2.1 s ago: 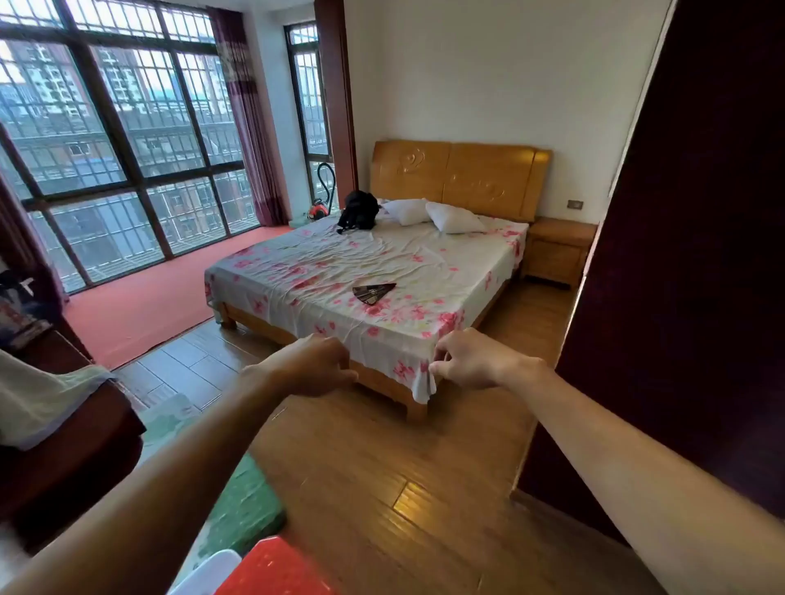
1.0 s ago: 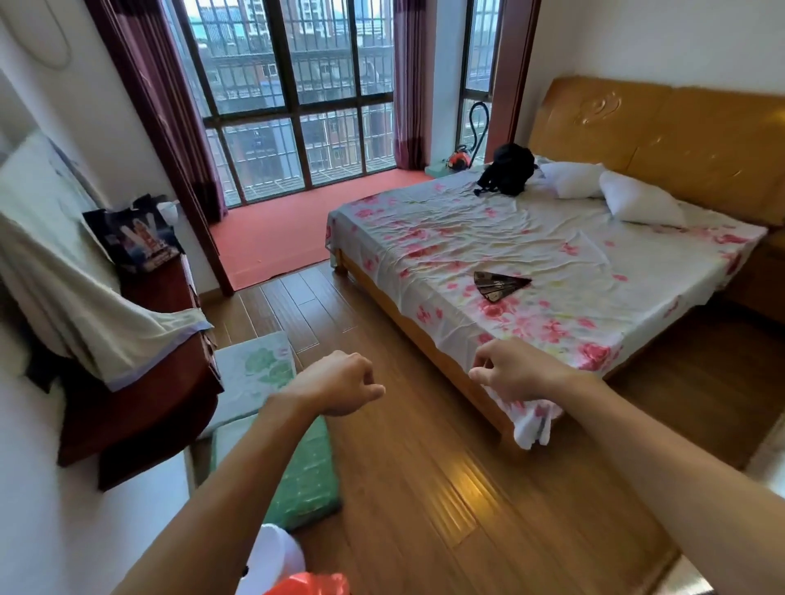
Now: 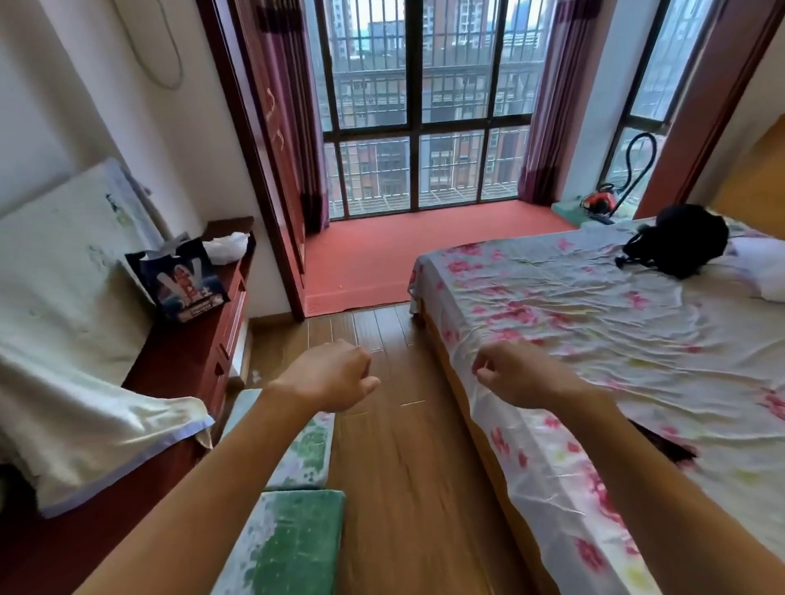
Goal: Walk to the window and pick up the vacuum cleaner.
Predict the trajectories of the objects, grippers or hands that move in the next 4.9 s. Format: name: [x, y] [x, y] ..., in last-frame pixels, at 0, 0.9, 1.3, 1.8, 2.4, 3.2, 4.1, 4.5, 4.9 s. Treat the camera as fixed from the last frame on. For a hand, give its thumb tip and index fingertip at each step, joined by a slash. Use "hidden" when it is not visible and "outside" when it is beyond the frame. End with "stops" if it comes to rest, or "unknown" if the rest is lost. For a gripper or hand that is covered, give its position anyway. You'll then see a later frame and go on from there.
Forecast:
left hand: [379, 376]/[356, 386] [383, 212]/[372, 219] [386, 174]/[376, 181] [369, 165]/[360, 170] [365, 146]/[358, 151] [393, 131]/[388, 134] [459, 122]/[455, 124] [491, 117]/[487, 120] [516, 118]/[512, 121]
right hand: [479, 366]/[473, 373] [421, 213]/[423, 222] [419, 180]/[421, 185] [397, 168]/[398, 173] [391, 148]/[392, 153] [411, 135]/[412, 139] [472, 127]/[472, 131] [505, 121]/[504, 125] [530, 120]/[529, 123]

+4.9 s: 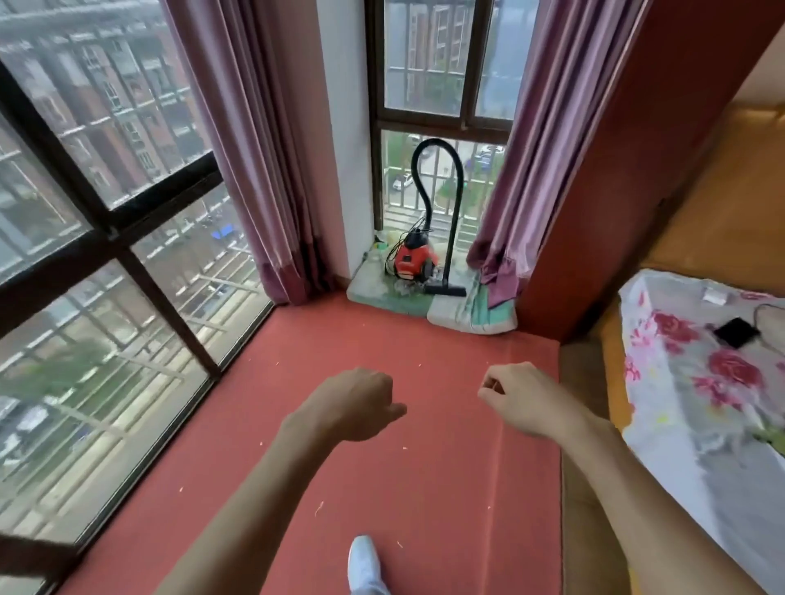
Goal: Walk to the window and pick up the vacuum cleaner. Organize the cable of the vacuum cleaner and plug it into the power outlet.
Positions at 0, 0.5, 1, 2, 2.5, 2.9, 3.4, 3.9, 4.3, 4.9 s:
black power cord with plug: [392, 258] [392, 258] [392, 258] [392, 258] [392, 258] [392, 258] [408, 255] [401, 246] [377, 247] [379, 257]
left hand: [402, 403]/[372, 408] [410, 240]/[392, 244] [422, 160]/[409, 167] [393, 142]/[388, 146] [397, 165]/[395, 169] [395, 220]/[394, 219] [407, 245]/[404, 239] [400, 226]/[397, 224] [377, 218]/[374, 216] [372, 216]/[371, 216]
right hand: [482, 388]/[482, 398] [458, 238]/[459, 248] [458, 162]/[463, 172] [428, 138]/[429, 145] [420, 167]/[422, 171] [413, 216]/[414, 218] [407, 229]/[419, 227] [404, 221]/[406, 220] [390, 226]/[391, 233] [381, 243]/[372, 254]

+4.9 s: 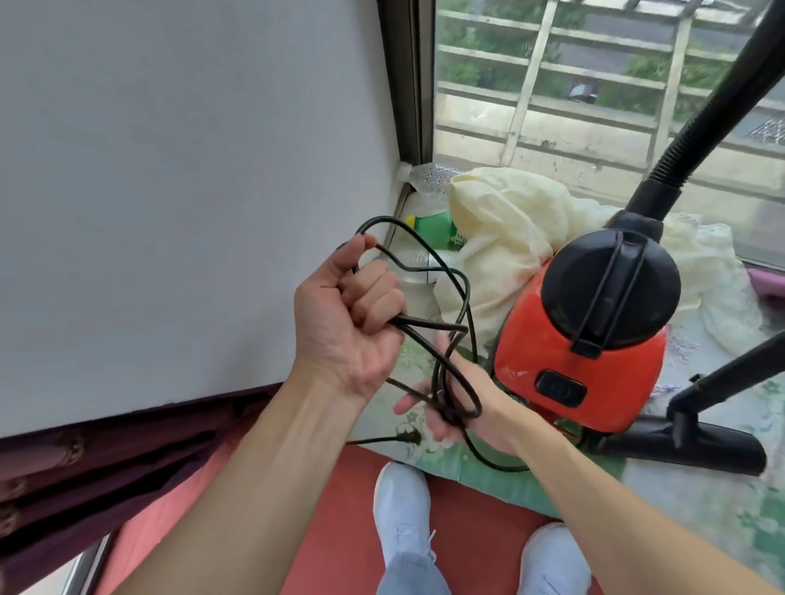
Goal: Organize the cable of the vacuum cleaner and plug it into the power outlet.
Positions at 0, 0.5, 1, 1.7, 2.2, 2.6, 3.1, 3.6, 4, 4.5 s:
red and black vacuum cleaner: [589, 331] [589, 331] [589, 331] [589, 331] [589, 331] [583, 337] [573, 329] [585, 340] [580, 384] outside
black power cord with plug: [423, 325] [487, 388] [548, 408] [556, 394] [539, 310] [556, 278] [570, 265] [578, 282] [556, 311] [632, 543]
left hand: [375, 252]/[369, 257] [421, 358]/[448, 362] [490, 323]/[509, 360] [650, 374]/[651, 375] [558, 259]/[596, 297] [600, 289]/[584, 284] [644, 292]/[602, 307] [657, 316]/[624, 326] [666, 369]/[641, 365] unknown
right hand: [437, 332]/[399, 413] [539, 362]/[584, 408] [680, 340]/[643, 397] [588, 304]/[573, 319] [681, 296]/[661, 302] [658, 302]/[643, 272] [734, 309]/[729, 295] outside outside unknown

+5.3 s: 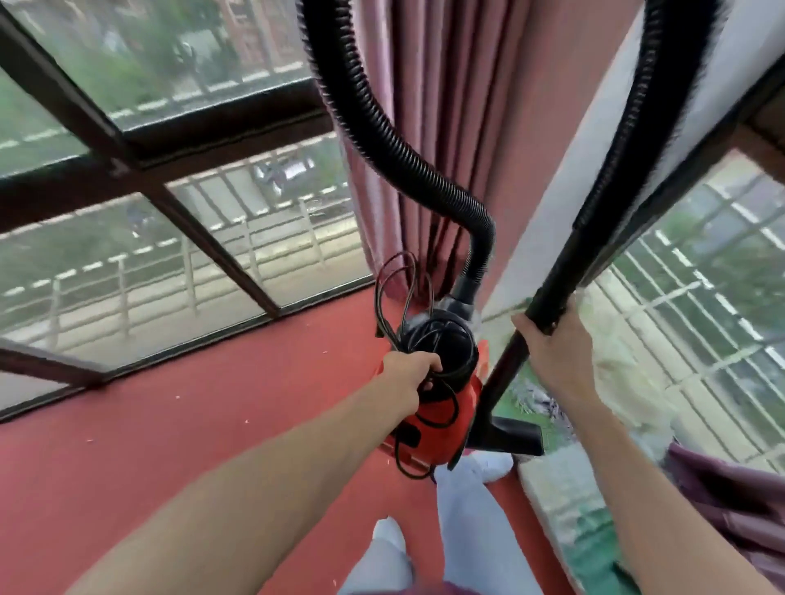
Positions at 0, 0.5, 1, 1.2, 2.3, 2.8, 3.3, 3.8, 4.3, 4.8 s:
red and black vacuum cleaner: [435, 390] [178, 560] outside outside hidden hidden hidden hidden hidden outside
black power cord with plug: [417, 331] [148, 473] outside outside hidden hidden hidden hidden outside outside
left hand: [442, 368]/[433, 368] [204, 490]/[194, 493] outside outside unknown
right hand: [515, 314]/[533, 300] [247, 394]/[260, 373] outside outside outside unknown

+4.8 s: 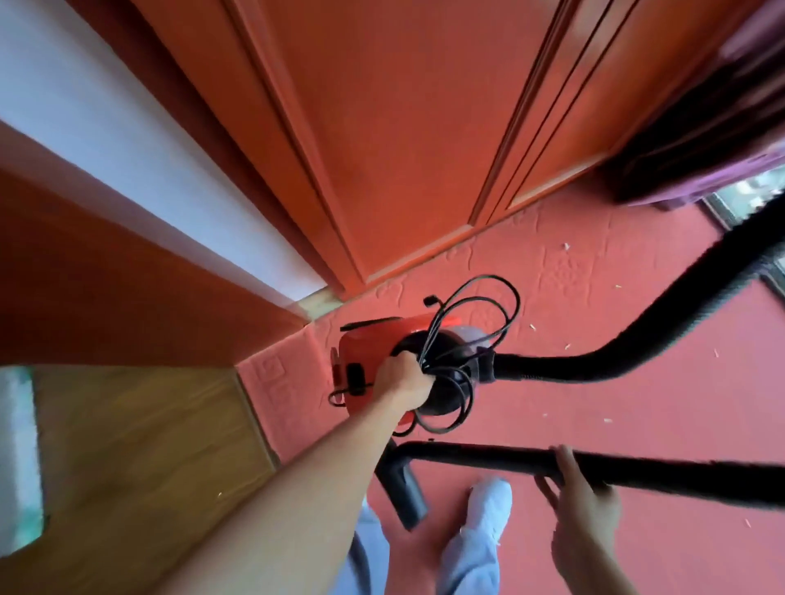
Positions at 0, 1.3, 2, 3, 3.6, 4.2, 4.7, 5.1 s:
red and black vacuum cleaner: [405, 372] [440, 365] stops
black power cord with plug: [454, 350] [477, 364] [487, 372] [575, 402] hidden hidden hidden hidden
left hand: [433, 376]/[421, 373] [454, 364]/[466, 353] [458, 373]/[488, 362] [496, 442]/[506, 416] unknown
right hand: [556, 452]/[558, 459] [499, 446]/[489, 439] [544, 345]/[532, 334] [648, 391]/[649, 381] unknown

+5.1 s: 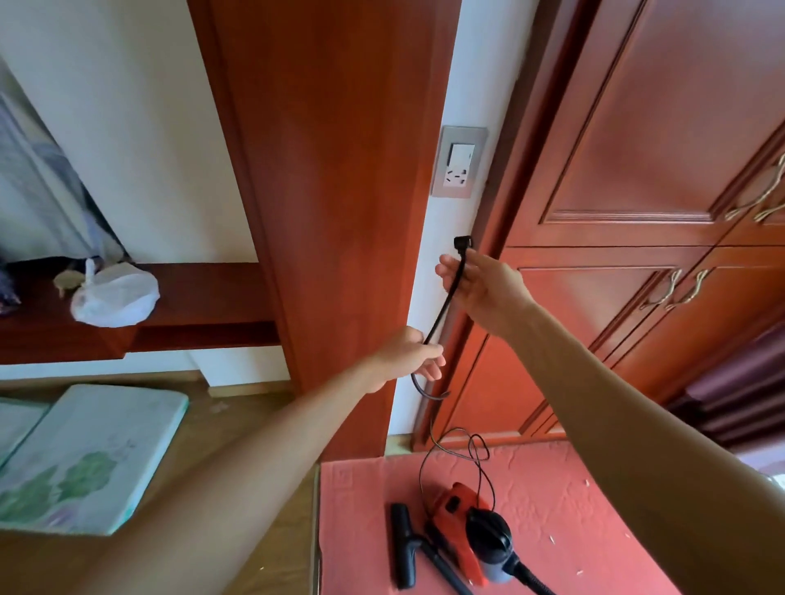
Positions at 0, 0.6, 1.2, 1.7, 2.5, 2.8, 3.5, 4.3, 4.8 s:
black power cord with plug: [426, 346] [446, 301] [449, 284] [457, 286] [438, 275] [441, 276] [450, 276] [461, 284] [479, 312]
left hand: [436, 351]/[437, 364] [457, 287]/[457, 307] [461, 270]/[460, 278] [474, 268]/[474, 275] [456, 244]/[458, 256] [463, 240]/[463, 254] [460, 251]/[468, 260] [471, 277]/[477, 272] [444, 383]/[444, 394]
right hand: [464, 255]/[453, 256] [480, 205]/[459, 206] [461, 188]/[457, 196] [463, 181]/[460, 194] [463, 187]/[450, 188] [466, 189]/[450, 189] [463, 185]/[453, 180] [472, 182]/[465, 196] [534, 379]/[535, 393]

